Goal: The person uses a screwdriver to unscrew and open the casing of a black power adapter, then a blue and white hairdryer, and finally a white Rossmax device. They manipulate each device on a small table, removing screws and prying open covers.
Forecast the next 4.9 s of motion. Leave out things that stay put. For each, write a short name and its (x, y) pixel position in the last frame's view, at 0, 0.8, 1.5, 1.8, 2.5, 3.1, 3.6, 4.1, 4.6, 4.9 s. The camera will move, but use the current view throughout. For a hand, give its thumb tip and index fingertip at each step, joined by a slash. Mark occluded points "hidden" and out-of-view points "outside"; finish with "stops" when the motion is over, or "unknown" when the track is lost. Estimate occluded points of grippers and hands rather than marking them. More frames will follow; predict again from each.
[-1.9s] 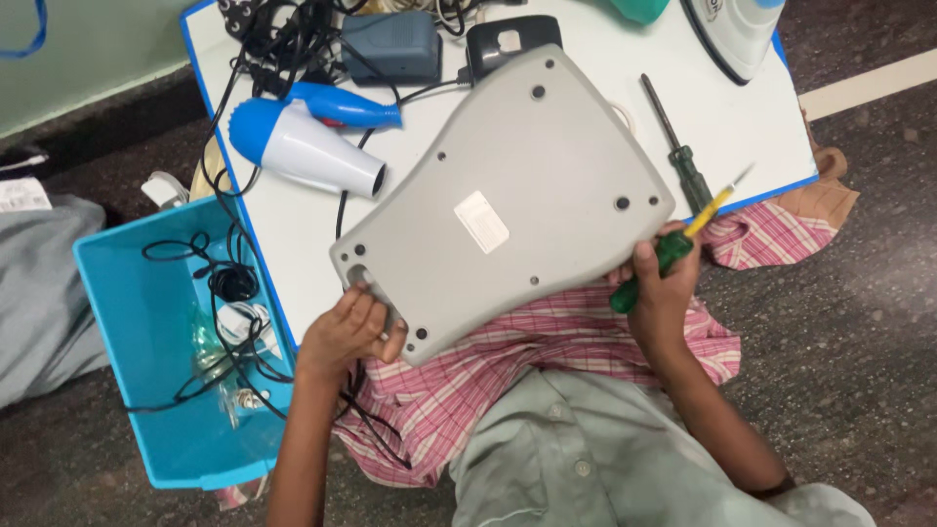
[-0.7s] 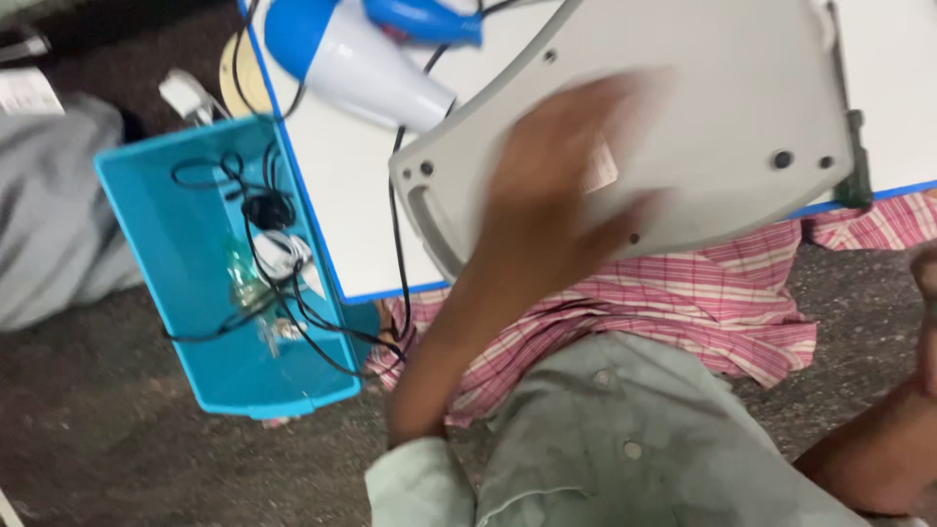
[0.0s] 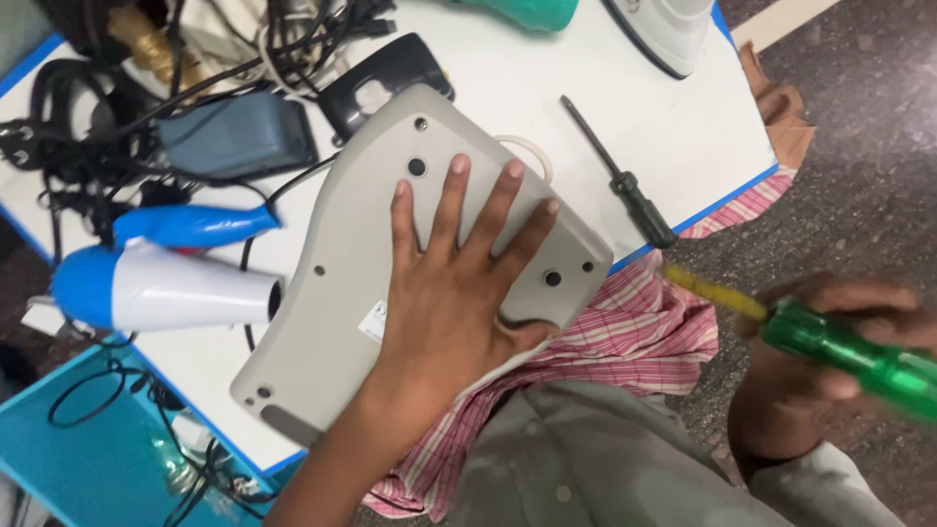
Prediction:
white Rossmax nebulizer: (425, 278) (425, 265) (428, 273) (412, 300) (424, 339) (432, 336) (476, 327) (485, 389) (478, 380) (484, 381)
green screwdriver with yellow shaft: (798, 329) (710, 340) (665, 339) (662, 352) (629, 238) (617, 242) (604, 246) (659, 334) (639, 314) (663, 375)
left hand: (543, 336)/(550, 208) (542, 350)/(546, 213) (554, 344)/(549, 212) (560, 334)/(559, 238) (596, 272)/(586, 257) (620, 260)/(603, 238) (507, 150)/(448, 148) (499, 259)/(449, 293) (474, 260)/(432, 295) (501, 262)/(455, 283)
right hand: (810, 382)/(842, 325) (689, 360)/(762, 316) (630, 367)/(669, 310) (635, 378)/(649, 328) (703, 449)/(805, 404) (728, 350)/(724, 340) (689, 262)/(696, 259) (744, 378)/(698, 310) (658, 303)/(648, 346) (702, 377)/(671, 401)

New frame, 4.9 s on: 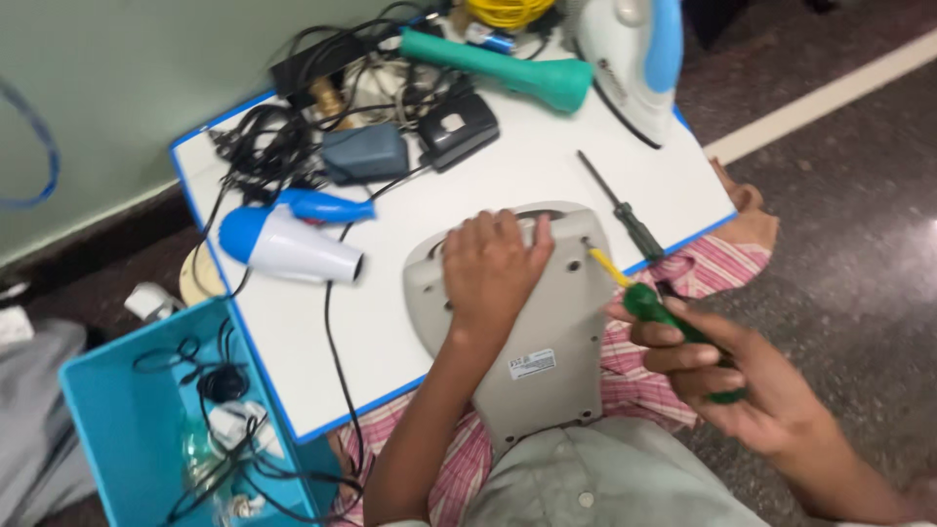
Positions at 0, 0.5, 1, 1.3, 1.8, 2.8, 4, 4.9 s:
white Rossmax nebulizer: (515, 315) (459, 258) (446, 255) (455, 249) (457, 255) (466, 277) (538, 327) (530, 263)
green screwdriver with yellow shaft: (649, 306) (762, 359) (658, 251) (660, 267) (660, 299) (650, 266) hidden (630, 295)
left hand: (538, 219)/(504, 236) (540, 161)/(519, 167) (533, 166)/(511, 177) (532, 184)/(510, 202) (536, 183)/(511, 205) (589, 208)/(579, 214) (634, 226)/(611, 220) (545, 305)/(535, 225)
right hand: (676, 308)/(655, 325) (764, 373)/(765, 329) (701, 296)/(662, 246) (703, 313)/(658, 265) (707, 339)/(660, 295) (668, 286)/(654, 237) (808, 374)/(808, 362) (636, 212)/(613, 205)

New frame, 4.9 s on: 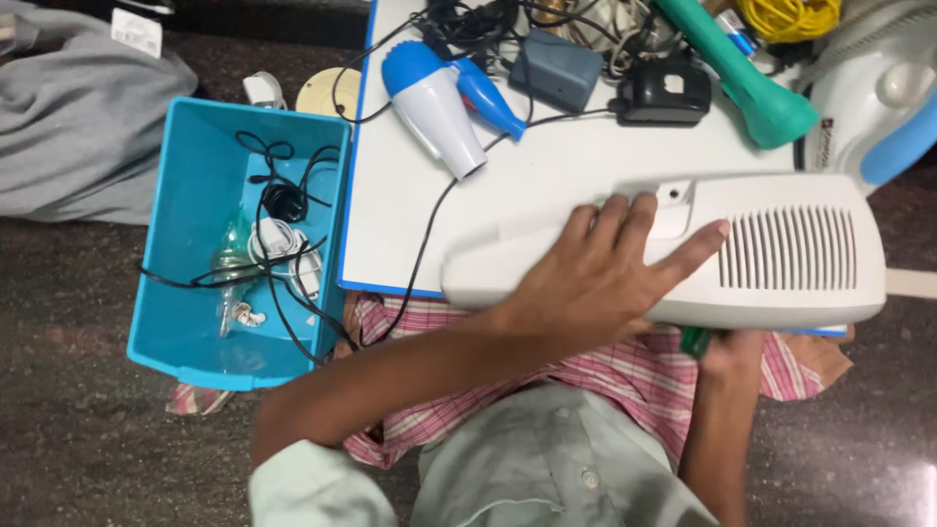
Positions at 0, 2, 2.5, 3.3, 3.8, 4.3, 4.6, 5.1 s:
white Rossmax nebulizer: (674, 252) hidden hidden (625, 205) (625, 207) (627, 203) stops
green screwdriver with yellow shaft: (695, 340) (624, 333) (665, 348) (681, 355) (696, 353) (709, 332) (717, 325) (699, 337)
right hand: (756, 269)/(733, 252) (611, 335)/(609, 325) (660, 368)/(670, 334) (676, 400)/(687, 352) (699, 379)/(692, 341) (726, 348)/(720, 336) (735, 339)/(733, 332) (693, 351)/(703, 330)

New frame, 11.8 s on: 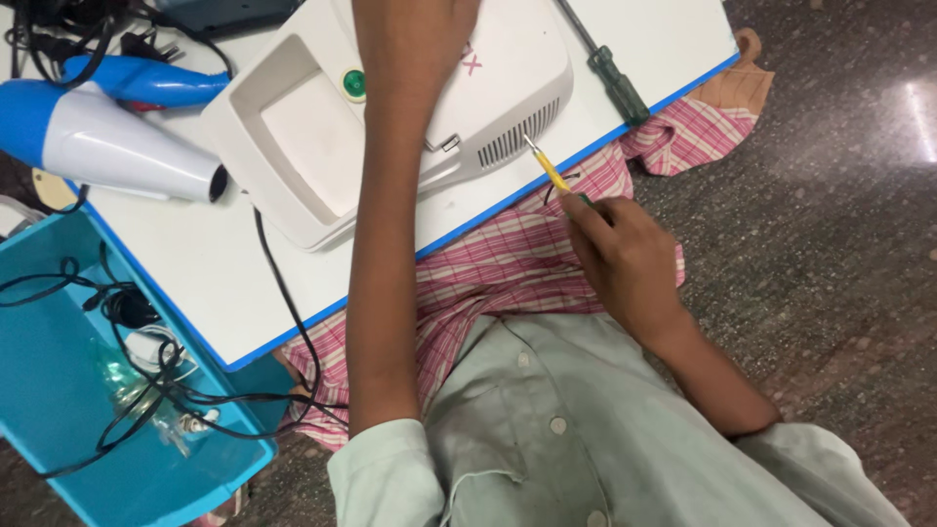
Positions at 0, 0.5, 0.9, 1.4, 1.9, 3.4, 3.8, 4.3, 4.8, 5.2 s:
white Rossmax nebulizer: hidden hidden hidden (429, 155) (429, 155) (392, 67) (385, 69) (388, 76) stops
green screwdriver with yellow shaft: (571, 198) (578, 216) (583, 208) (627, 210) (641, 132) (663, 102) (630, 143) (505, 202) (496, 213) (469, 214)
right hand: (576, 236)/(571, 207) (575, 247)/(570, 216) (576, 233)/(572, 206) (606, 216)/(603, 178) (628, 154)/(675, 53) (655, 111)/(650, 79) (617, 156)/(621, 100) (516, 230)/(491, 177) (496, 219)/(507, 196) (464, 210)/(470, 196)

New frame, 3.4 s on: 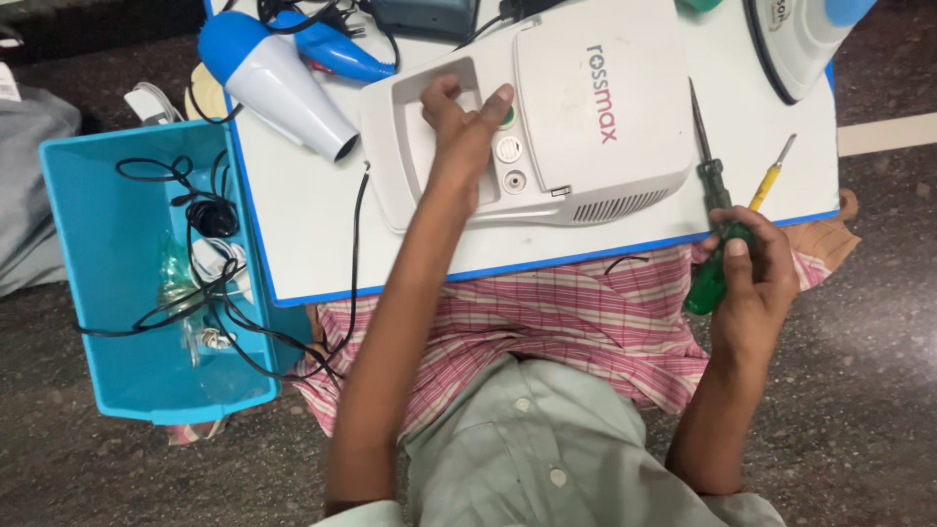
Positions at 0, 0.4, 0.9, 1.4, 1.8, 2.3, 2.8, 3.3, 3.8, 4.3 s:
white Rossmax nebulizer: (527, 120) (524, 120) (520, 125) (516, 128) (517, 124) (524, 130) (515, 130) (514, 122) (522, 139) (524, 139)
green screwdriver with yellow shaft: (741, 234) (702, 257) (577, 264) (563, 270) (541, 262) (557, 273) (577, 288) (609, 258) (600, 268) (565, 300)
left hand: (505, 96)/(453, 81) (508, 94)/(463, 54) (499, 89)/(464, 71) (523, 15)/(509, 22) (522, 17)/(509, 38) (521, 9)/(505, 29) (510, 13)/(494, 28) (518, 3)/(498, 21) (520, 21)/(508, 13) (522, 20)/(515, 20)
right hand: (731, 239)/(736, 211) (686, 264)/(707, 219) (576, 291)/(575, 239) (561, 275)/(578, 259) (538, 256)/(547, 247) (568, 250)/(559, 262) (575, 319)/(581, 257) (604, 248)/(575, 217) (584, 262)/(589, 256) (553, 310)/(569, 272)

